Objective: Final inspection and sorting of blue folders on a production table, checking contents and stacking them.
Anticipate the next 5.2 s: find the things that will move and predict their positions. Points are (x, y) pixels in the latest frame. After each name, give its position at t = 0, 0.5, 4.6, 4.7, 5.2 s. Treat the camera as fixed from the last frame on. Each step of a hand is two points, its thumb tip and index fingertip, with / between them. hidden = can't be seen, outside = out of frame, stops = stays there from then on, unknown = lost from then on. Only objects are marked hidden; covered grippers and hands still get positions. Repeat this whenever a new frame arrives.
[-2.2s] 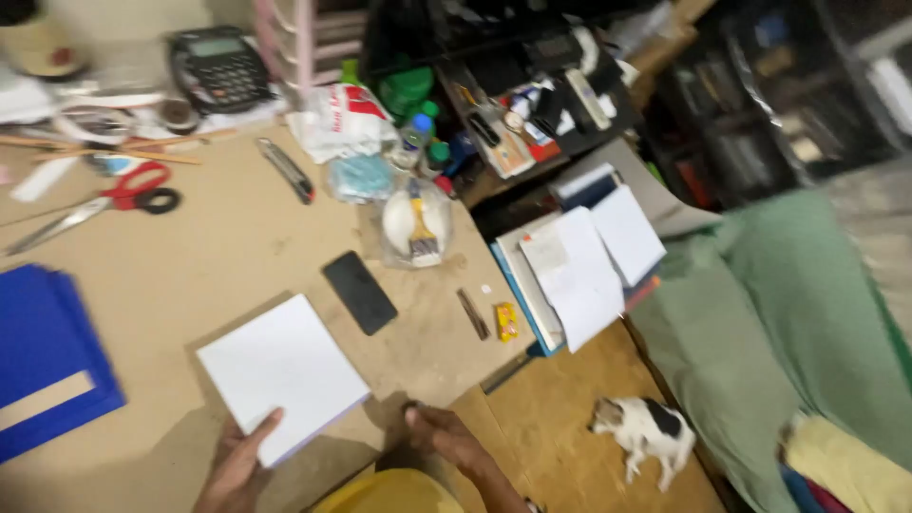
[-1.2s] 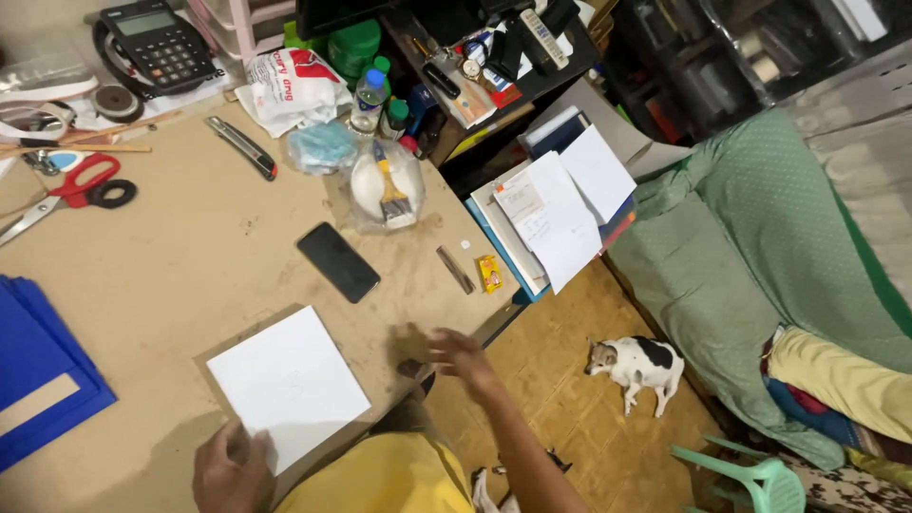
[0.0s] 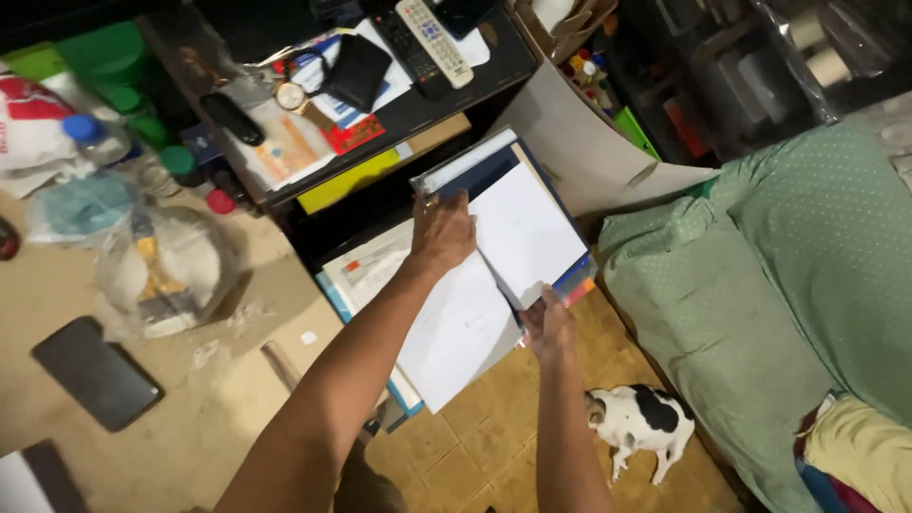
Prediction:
thick white paper block: (524, 235) (533, 220) hidden outside outside
left hand: (473, 221)/(464, 199) (475, 199)/(469, 199) outside outside outside
right hand: (546, 284)/(535, 292) (562, 245)/(549, 261) unknown

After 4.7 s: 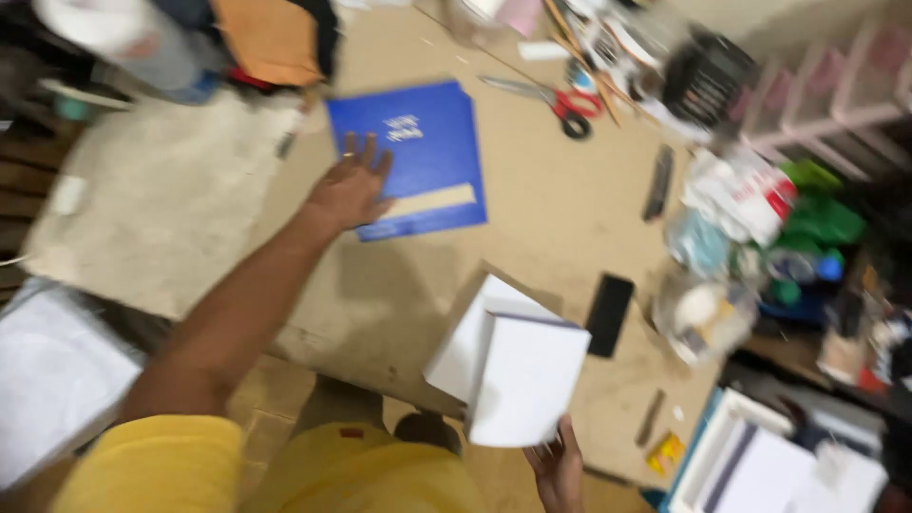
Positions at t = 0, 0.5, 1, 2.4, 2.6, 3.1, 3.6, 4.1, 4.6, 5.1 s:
blue hard cover: (409, 157) (424, 145) (423, 182) (572, 227) stops
blue hard cover: hidden (429, 223) (429, 223) (410, 160) (409, 153) (409, 91) (421, 110) (414, 89) (646, 125) (567, 250)
left hand: (392, 200)/(388, 150) (377, 168)/(415, 147) (388, 65)/(389, 64) (391, 235)/(438, 172) (393, 218)/(437, 180) (383, 149)/(427, 86) (396, 84)/(413, 67) (410, 7)/outside (618, 32)/(674, 49) (465, 226)/(450, 193)
right hand: (565, 417)/(549, 409) (567, 420)/(555, 407) (548, 407)/(530, 400) (550, 408)/(539, 392) stops

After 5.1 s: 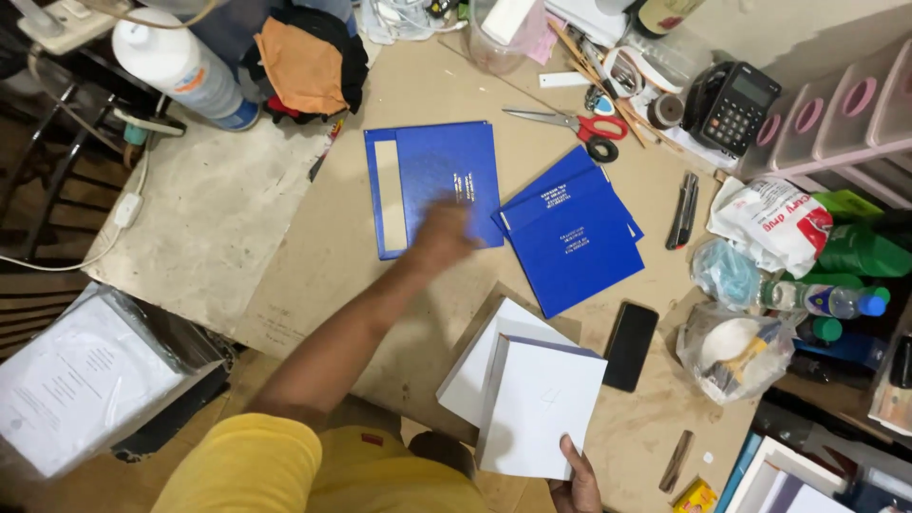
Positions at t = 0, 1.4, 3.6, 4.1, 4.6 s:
thick white paper block: (540, 408) (542, 410) hidden (455, 282) (461, 277)
blue hard cover: (433, 185) (432, 213) (565, 201) stops
blue hard cover: hidden (415, 139) (409, 248) (321, 245) (390, 269)
left hand: (482, 244)/(468, 212) (561, 201)/(523, 141) (360, 233)/(369, 199) (278, 227)/(277, 222) (409, 314)/(407, 284)

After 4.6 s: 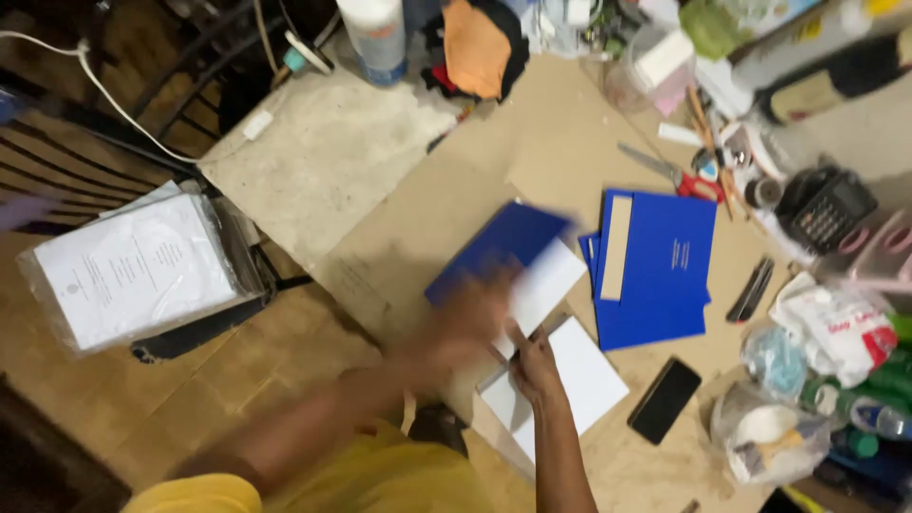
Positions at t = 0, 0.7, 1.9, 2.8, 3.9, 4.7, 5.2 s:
thick white paper block: (542, 288) (533, 294) (494, 281) (471, 349) (565, 362) outside outside
blue hard cover: (499, 259) (493, 258) (432, 217) (499, 280) (487, 384) outside outside
left hand: (489, 306)/(490, 279) (466, 329)/(464, 255) (404, 247)/(377, 282) (471, 246)/(470, 220) (451, 276)/(456, 253) (837, 404)/(897, 404) (832, 463)/(888, 436)
right hand: (523, 317)/(513, 302) (499, 326)/(512, 309) (499, 355)/(526, 333) (512, 333)/(530, 308) (510, 450)/(536, 395) outside outside

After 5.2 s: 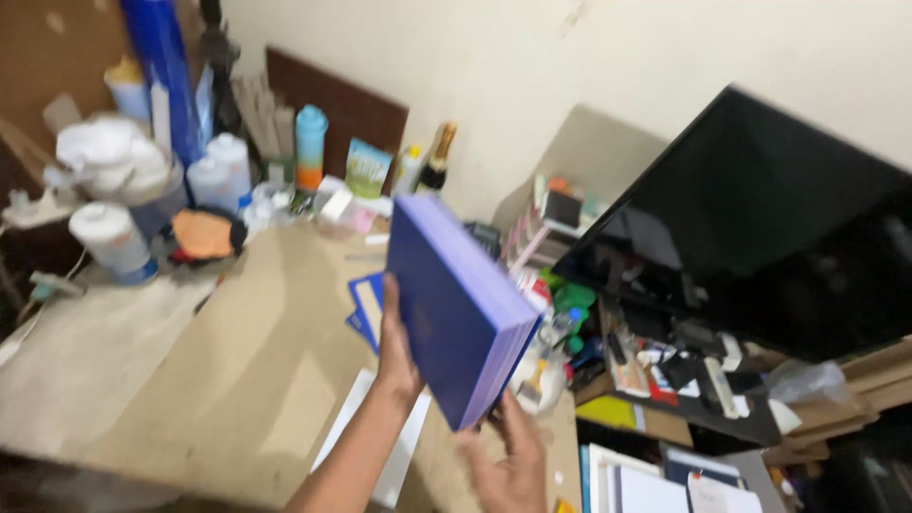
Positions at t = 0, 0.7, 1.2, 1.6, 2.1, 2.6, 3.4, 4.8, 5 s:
white paper block: (373, 435) (373, 435) (373, 435) (373, 435) (373, 435) (373, 435) (368, 414) (420, 473) (422, 482)
thick white paper block: (492, 299) (503, 356) hidden hidden hidden (321, 232) (324, 240) stops
blue hard cover: (370, 302) (370, 302) (370, 302) (370, 302) (370, 302) (370, 302) (388, 292) (346, 377) (348, 379)
blue hard cover: (445, 311) (484, 428) (383, 468) (279, 401) (276, 310) (297, 247) (299, 257) stops
left hand: (391, 279)/(439, 274) (428, 362)/(422, 344) (319, 404)/(324, 425) (222, 379)/(212, 374) (249, 311)/(252, 329) (272, 265)/(267, 267) (374, 328)/(348, 301) (313, 401)/(367, 385) (297, 409)/(358, 380)
right hand: (454, 424)/(484, 384) (567, 418)/(586, 369) (455, 397)/(450, 395) (352, 345)/(351, 351) (338, 301)/(350, 305) (426, 406)/(432, 412) (383, 425)/(413, 451) (438, 495)/(452, 510) outside

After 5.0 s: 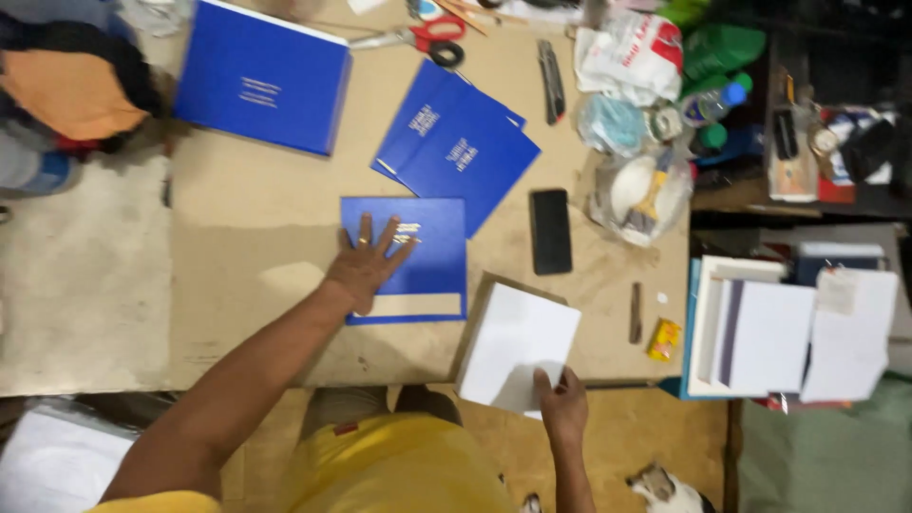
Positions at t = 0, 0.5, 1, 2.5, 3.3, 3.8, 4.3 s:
white paper block: (519, 349) (509, 345) (503, 350) (389, 293) (469, 286) (436, 303) hidden
blue hard cover: (405, 258) (409, 240) (416, 215) (366, 261) (447, 295) (433, 303) (457, 262)
left hand: (355, 293)/(415, 241) (376, 274)/(427, 244) (365, 133)/(385, 126) (341, 311)/(346, 314) (422, 293)/(403, 254) (411, 282)/(415, 290) (362, 193)/(407, 172)
right hand: (540, 372)/(545, 374) (538, 371)/(546, 374) (534, 371)/(543, 384) (440, 330)/(448, 315) (486, 326)/(470, 326) (468, 320)/(481, 310) (493, 348)/(538, 322)

